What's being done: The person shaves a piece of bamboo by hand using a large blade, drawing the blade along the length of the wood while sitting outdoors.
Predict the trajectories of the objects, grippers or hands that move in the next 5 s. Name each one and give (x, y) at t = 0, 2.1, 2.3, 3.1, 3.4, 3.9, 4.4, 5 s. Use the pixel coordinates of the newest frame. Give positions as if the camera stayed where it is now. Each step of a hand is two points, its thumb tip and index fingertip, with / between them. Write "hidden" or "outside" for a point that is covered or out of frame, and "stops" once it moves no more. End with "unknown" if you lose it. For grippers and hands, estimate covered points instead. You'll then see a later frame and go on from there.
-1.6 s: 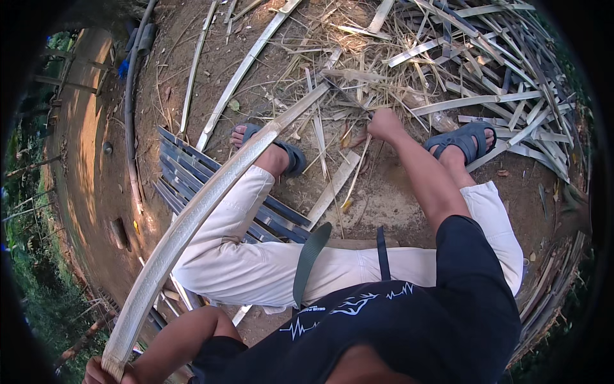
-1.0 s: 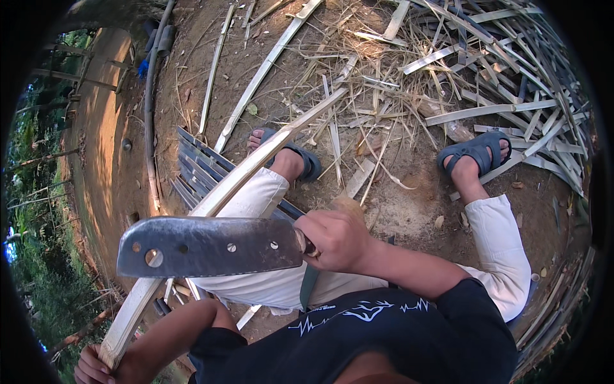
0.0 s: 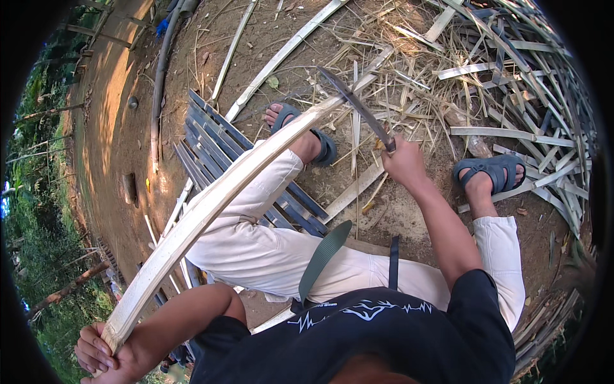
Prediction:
long split bamboo strip: (245, 170) hidden hidden (361, 120) (357, 127) (364, 129) (370, 130) (368, 135)
large blade with wooden handle: (366, 115) (403, 173) (403, 173) (403, 173) (400, 155) (413, 154) (345, 209) (355, 218)
right hand: (386, 155)/(393, 153) (388, 99)/(391, 84) (372, 134)/(373, 130) (374, 74)/(354, 93) (409, 195)/(420, 176) (415, 185)/(424, 179) (395, 244)/(398, 223) (411, 216)/(413, 203)

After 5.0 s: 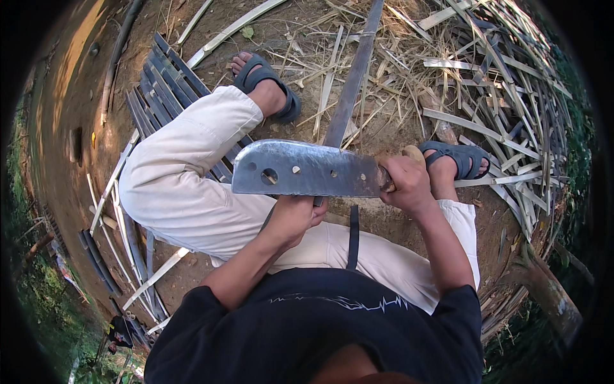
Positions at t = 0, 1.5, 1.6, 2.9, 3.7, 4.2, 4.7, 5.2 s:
long split bamboo strip: (351, 88) (337, 89) (337, 102) (333, 101) (333, 100) (333, 95) (328, 92) (316, 114)
large blade with wooden handle: (326, 173) (360, 118) (366, 110) (374, 68) (372, 64) (329, 158) (344, 109) (348, 84)
left hand: (317, 171)/(324, 189) (301, 207)/(305, 227) (301, 207)/(304, 227) (299, 212)/(298, 234) (302, 213)/(301, 233) (292, 223)/(283, 228) (280, 250)/(271, 253) (254, 266)/(247, 265)
right hand: (379, 183)/(384, 168) (394, 147)/(399, 133) (397, 141)/(403, 129) (405, 103)/(412, 94) (404, 101)/(412, 93) (385, 160)/(390, 148) (398, 113)/(405, 104) (381, 112)/(388, 103)

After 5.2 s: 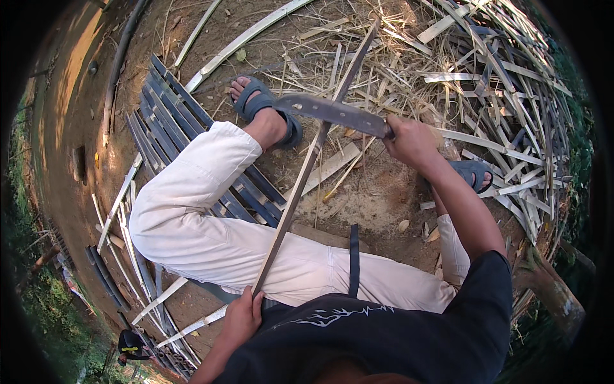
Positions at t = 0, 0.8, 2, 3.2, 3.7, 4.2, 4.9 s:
long split bamboo strip: (319, 142) (312, 144) (298, 152) (303, 154) (303, 158) (301, 158) (296, 161)
large blade with wooden handle: (350, 117) (369, 72) (347, 114) (344, 102) (347, 108) (375, 56) (380, 50)
left hand: (263, 294)/(256, 293) (257, 295)/(254, 290) (236, 301)/(233, 322) (250, 304)/(236, 326) (257, 311)/(247, 325) (250, 315)/(241, 325) (243, 314)/(234, 325)
right hand: (384, 139)/(390, 129) (402, 93)/(407, 89) (380, 119)/(385, 111) (374, 126)/(381, 117) (384, 106)/(388, 99) (396, 81)/(400, 75) (398, 74)/(402, 73)

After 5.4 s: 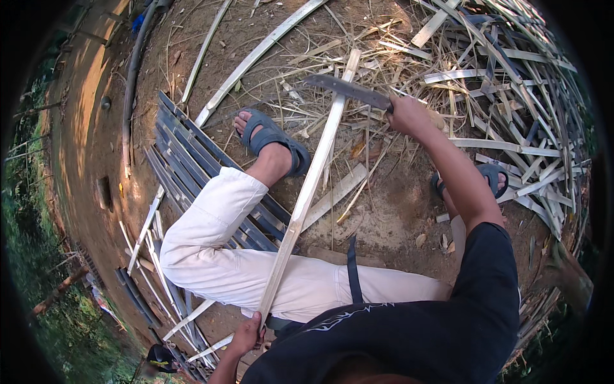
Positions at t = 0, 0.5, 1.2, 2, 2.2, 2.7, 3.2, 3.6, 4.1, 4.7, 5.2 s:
long split bamboo strip: (308, 187) (310, 181) (306, 185) (309, 187) (311, 187) (307, 189) (309, 185) (299, 167) (289, 36) (135, 14) (102, 178)
large blade with wooden handle: (363, 95) (360, 86) (379, 74) (369, 77) (354, 98) (362, 91) (369, 69) (395, 67) (395, 88) stops
left hand: (258, 311)/(261, 334) (254, 311)/(257, 336) (250, 312)/(254, 341) (254, 312)/(260, 341) (255, 312)/(260, 340) (257, 307)/(260, 335) (255, 305)/(257, 332) (250, 304)/(257, 331) (283, 209)/(323, 229) (39, 136)/(92, 64) unknown
right hand: (388, 113)/(392, 106) (392, 105)/(395, 98) (400, 101)/(405, 96) (399, 96)/(401, 95) (392, 110)/(394, 107) (402, 97)/(404, 93) (401, 88)/(403, 84) (408, 91)/(419, 90) (339, 104)/(314, 107) (338, 152)/(334, 150) (370, 113)/(376, 101)

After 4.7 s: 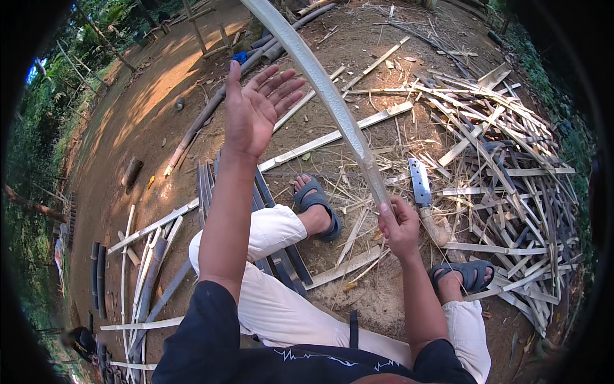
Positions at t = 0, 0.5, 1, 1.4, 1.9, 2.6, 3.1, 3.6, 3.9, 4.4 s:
long split bamboo strip: (312, 65) (235, 136) (187, 163) (286, 175) (318, 199) (307, 185) (371, 92) (367, 96) (361, 87) (353, 102)
large blade with wooden handle: (421, 191) (421, 191) (421, 191) (421, 191) (377, 187) (370, 194) (432, 186) (417, 152) (426, 152) (446, 143)
left hand: (235, 67)/(280, 70) (135, 84)/(167, 101) (185, 121)/(212, 140) (119, 202)/(159, 154) (179, 207)/(222, 212) (221, 137)/(259, 156) (297, 7)/(312, 41) (267, 12)/(277, 33) (268, 17)/(275, 39) (254, 35)/(264, 57)
right hand: (383, 205)/(379, 206) (399, 201)/(405, 196) (434, 220)/(440, 216) (425, 234)/(436, 220) (386, 240)/(397, 225) (350, 245)/(370, 231) (403, 213)/(412, 211) (393, 202)/(393, 181) (413, 180)/(420, 182) (423, 174)/(425, 175)

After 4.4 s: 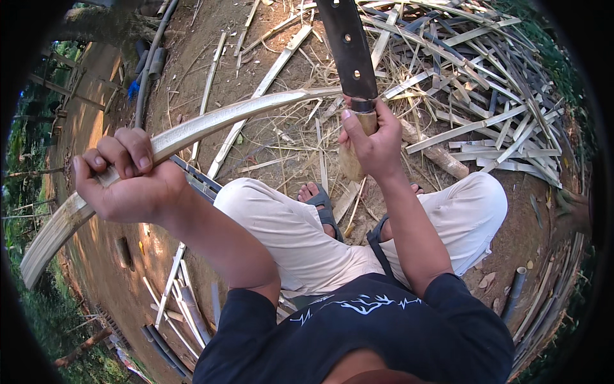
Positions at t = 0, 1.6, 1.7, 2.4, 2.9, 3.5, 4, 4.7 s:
long split bamboo strip: (201, 127) (299, 270) stops
large blade with wooden handle: (354, 69) (408, 97) (403, 94) (375, 87) (428, 86) (449, 83) (471, 78) (448, 63)
left hand: (79, 161)/(101, 167) (415, 251)/(362, 214) (414, 252)/(361, 213) (403, 230)/(343, 200) (428, 219)/(383, 181) (418, 205)/(394, 171) (414, 182)/(399, 163) (400, 203)/(359, 163)
right hand: (346, 115)/(350, 110) (452, 200)/(364, 192) (450, 199)/(363, 184) (393, 219)/(358, 182) (408, 149)/(386, 139) (415, 134)/(402, 128) (437, 128)/(424, 122) (428, 103)/(420, 97)

